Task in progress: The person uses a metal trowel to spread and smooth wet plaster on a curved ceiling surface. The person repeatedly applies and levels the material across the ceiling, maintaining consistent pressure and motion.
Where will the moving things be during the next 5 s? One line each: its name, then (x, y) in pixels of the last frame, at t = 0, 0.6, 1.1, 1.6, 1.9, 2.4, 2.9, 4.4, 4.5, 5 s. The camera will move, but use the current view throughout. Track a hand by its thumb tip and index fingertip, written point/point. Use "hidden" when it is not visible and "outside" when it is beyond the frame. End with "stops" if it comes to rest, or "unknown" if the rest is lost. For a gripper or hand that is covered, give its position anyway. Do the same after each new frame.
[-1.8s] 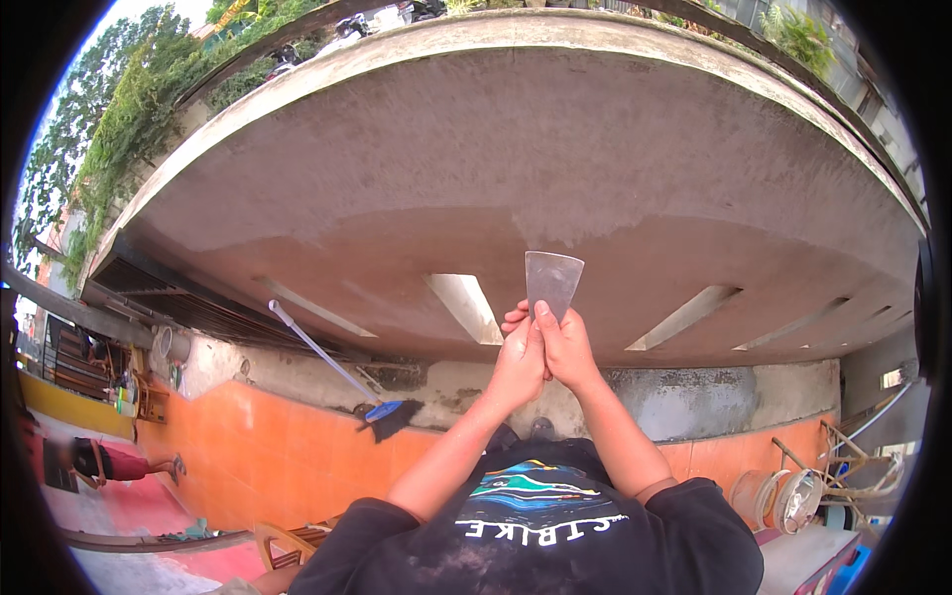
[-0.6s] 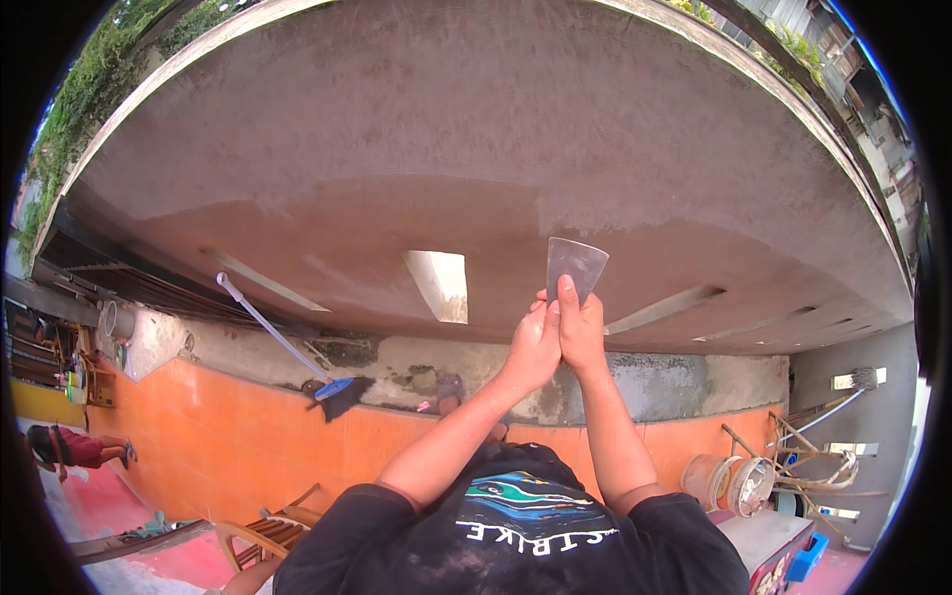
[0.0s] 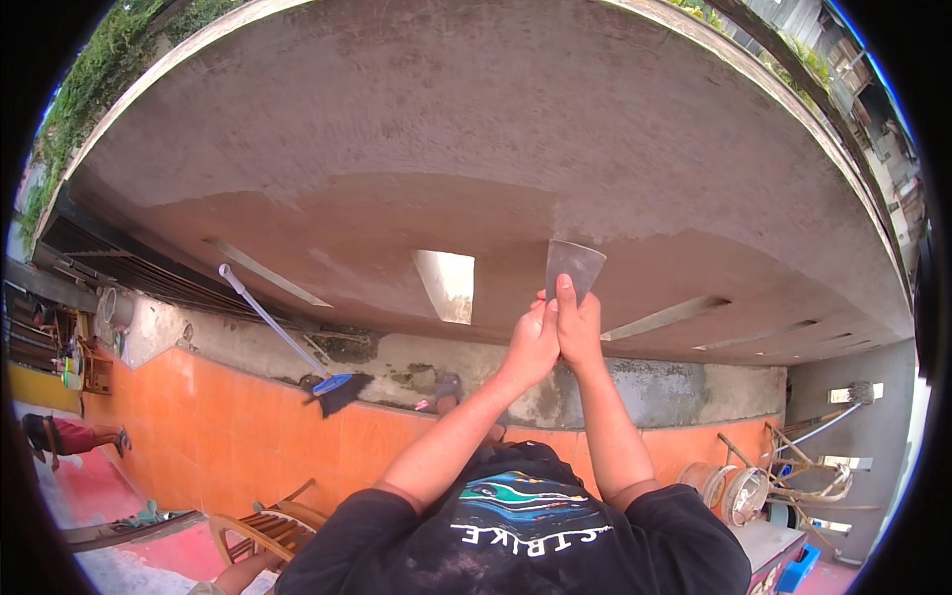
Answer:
left hand: (554, 301)/(567, 311) (562, 294)/(576, 310) (559, 281)/(571, 300) (560, 307)/(575, 323) (553, 297)/(568, 317) (572, 300)/(586, 311) (555, 289)/(571, 308) (553, 297)/(567, 323) (554, 298)/(567, 325) (567, 317)/(579, 324)
right hand: (566, 276)/(544, 297) (571, 266)/(548, 292) (568, 253)/(545, 277) (567, 278)/(547, 303) (561, 270)/(542, 294) (577, 269)/(556, 295) (562, 260)/(542, 287) (561, 268)/(544, 294) (561, 268)/(543, 294) (589, 322)/(571, 316)

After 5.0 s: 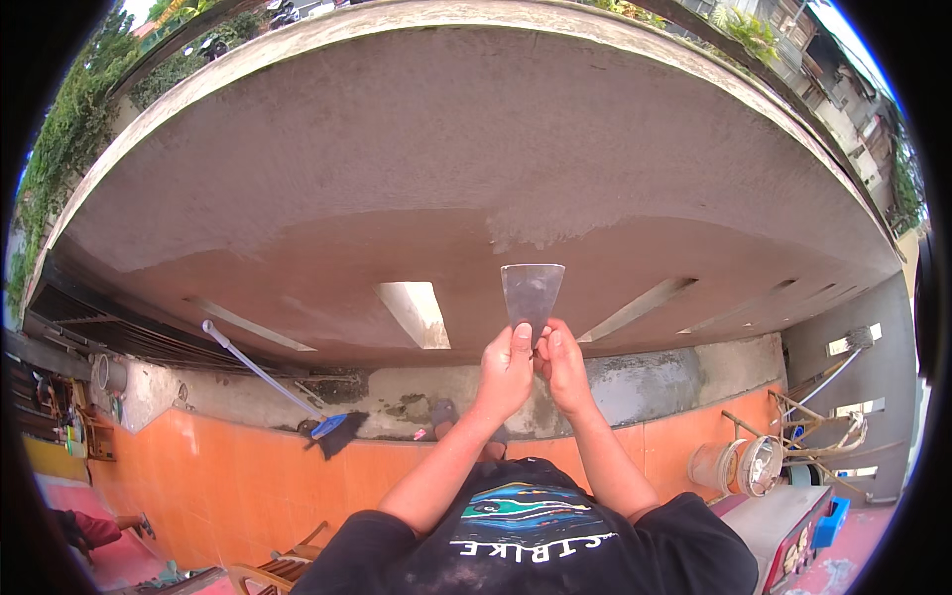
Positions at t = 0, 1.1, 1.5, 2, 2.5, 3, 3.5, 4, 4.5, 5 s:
metal putty knife with wooden handle: (530, 306) (515, 295) (513, 291) (513, 271) (511, 286) (513, 294) (514, 287) (515, 293) stops
left hand: (525, 325)/(540, 330) (516, 288)/(531, 315) (510, 287)/(530, 310) (513, 273)/(533, 298) (510, 282)/(531, 309) (508, 288)/(529, 316) stops
right hand: (549, 326)/(533, 323) (517, 348)/(505, 350) (514, 346)/(505, 351) (518, 331)/(509, 334) (513, 342)/(505, 339) (512, 348)/(501, 346) (511, 344)/(500, 346) (509, 350)/(497, 354) (510, 348)/(497, 353) (514, 342)/(501, 348)

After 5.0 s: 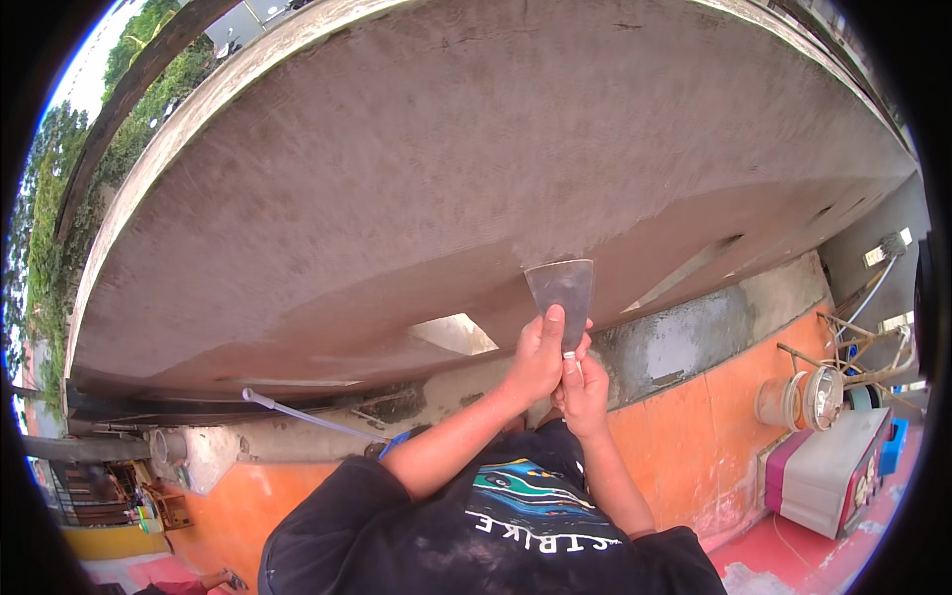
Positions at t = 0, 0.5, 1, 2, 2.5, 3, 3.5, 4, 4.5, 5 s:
metal putty knife with wooden handle: (564, 303) (561, 282) (565, 303) (568, 302) (562, 290) (561, 297) (565, 294) (568, 293) (566, 296) (561, 275)
left hand: (553, 301)/(584, 323) (552, 293)/(587, 315) (555, 305)/(587, 331) (555, 301)/(592, 329) (545, 295)/(586, 322) (549, 292)/(588, 325) (553, 289)/(590, 325) (551, 291)/(591, 326) (548, 293)/(589, 327) (541, 285)/(585, 317)

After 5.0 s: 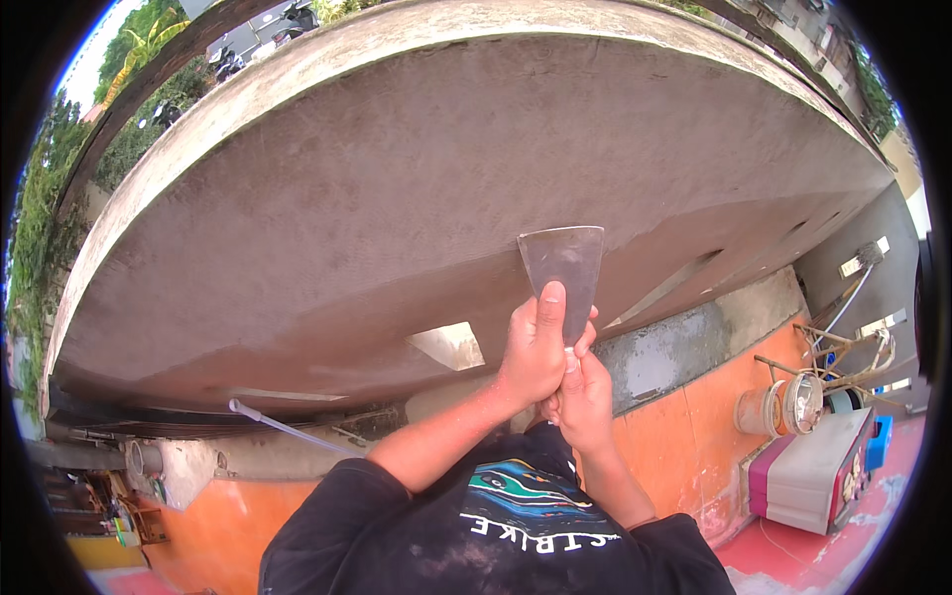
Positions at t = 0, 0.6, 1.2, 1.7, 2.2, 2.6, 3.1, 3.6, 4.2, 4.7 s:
metal putty knife with wooden handle: (565, 283) (567, 280) (575, 296) (579, 297) (579, 298) (577, 251) (563, 250) (575, 254) (563, 269) (565, 240)
left hand: (552, 289)/(587, 321) (551, 288)/(587, 325) (564, 292)/(595, 330) (568, 291)/(599, 331) (568, 286)/(599, 324) (562, 260)/(600, 303) (551, 262)/(591, 300) (558, 264)/(591, 302) (549, 272)/(585, 312) (551, 257)/(583, 296)
right hand: (568, 361)/(551, 368) (568, 361)/(549, 368) (579, 366)/(560, 378) (581, 367)/(562, 381) (583, 362)/(563, 375) (581, 345)/(562, 358) (573, 338)/(553, 355) (576, 338)/(553, 351) (563, 351)/(546, 361) (575, 335)/(536, 344)

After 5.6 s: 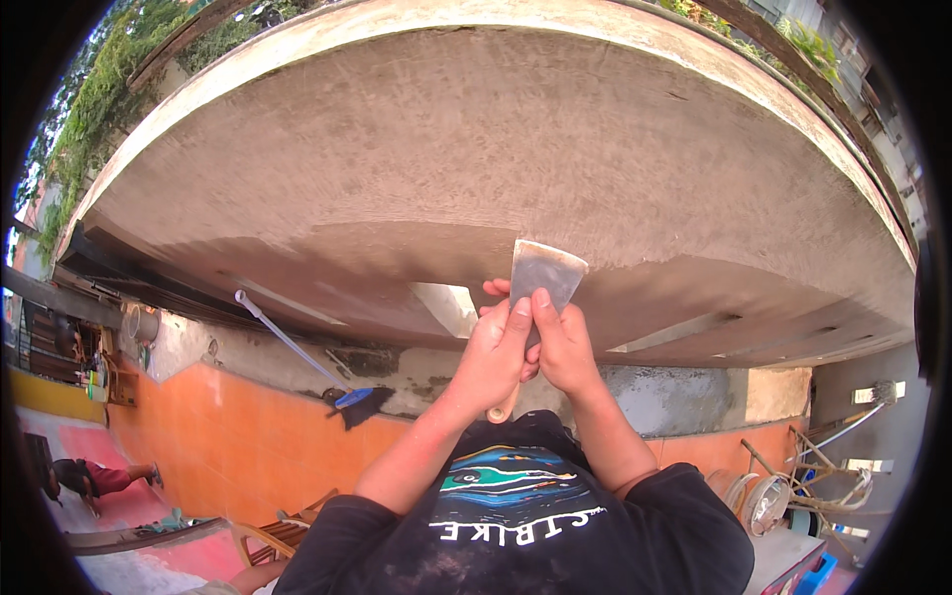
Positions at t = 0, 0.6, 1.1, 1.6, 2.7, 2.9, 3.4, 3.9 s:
metal putty knife with wooden handle: (540, 290) (559, 274) (554, 273) (546, 287) (553, 285) (569, 260) (564, 253) (548, 274)
left hand: (526, 297)/(547, 322) (538, 276)/(556, 320) (534, 271)/(555, 314) (529, 289)/(552, 322) (534, 287)/(556, 326) (547, 271)/(562, 311) (541, 265)/(560, 312) (530, 271)/(550, 316)
right hand: (544, 287)/(501, 287) (552, 269)/(515, 286) (555, 263)/(515, 275) (545, 278)/(511, 291) (551, 280)/(519, 296) (569, 262)/(531, 275) (566, 255)/(523, 268) (549, 264)/(511, 274)

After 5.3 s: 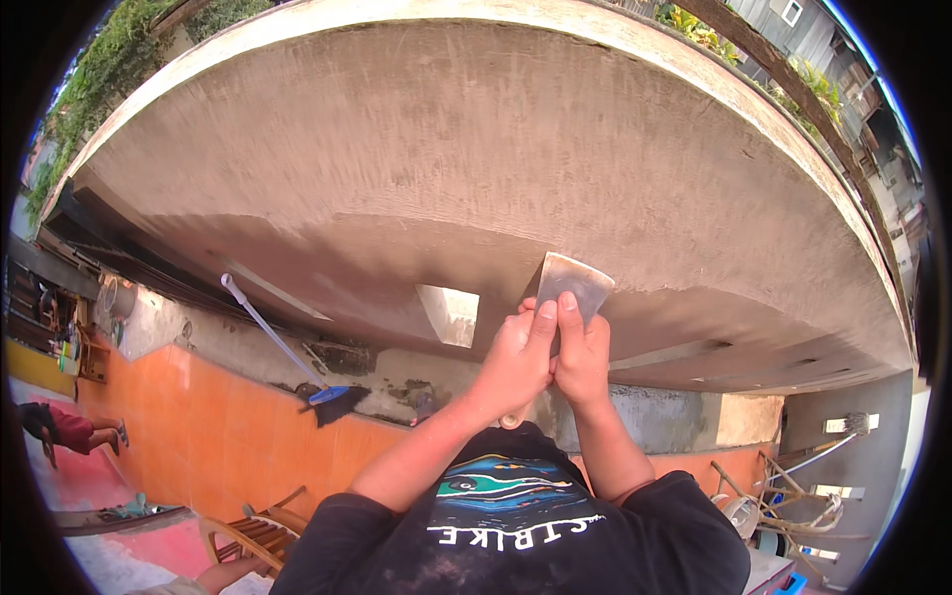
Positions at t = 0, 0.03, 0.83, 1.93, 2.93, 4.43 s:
metal putty knife with wooden handle: (567, 300) (567, 300) (587, 264) (569, 294) (594, 271) (581, 281)
left hand: (550, 300)/(563, 345) (549, 302)/(564, 347) (566, 275)/(575, 299) (555, 300)/(563, 329) (575, 283)/(583, 309) (562, 290)/(571, 316)
right hand: (572, 290)/(530, 299) (571, 291)/(529, 304) (595, 258)/(547, 272) (575, 284)/(534, 299) (600, 259)/(552, 280) (586, 269)/(544, 285)

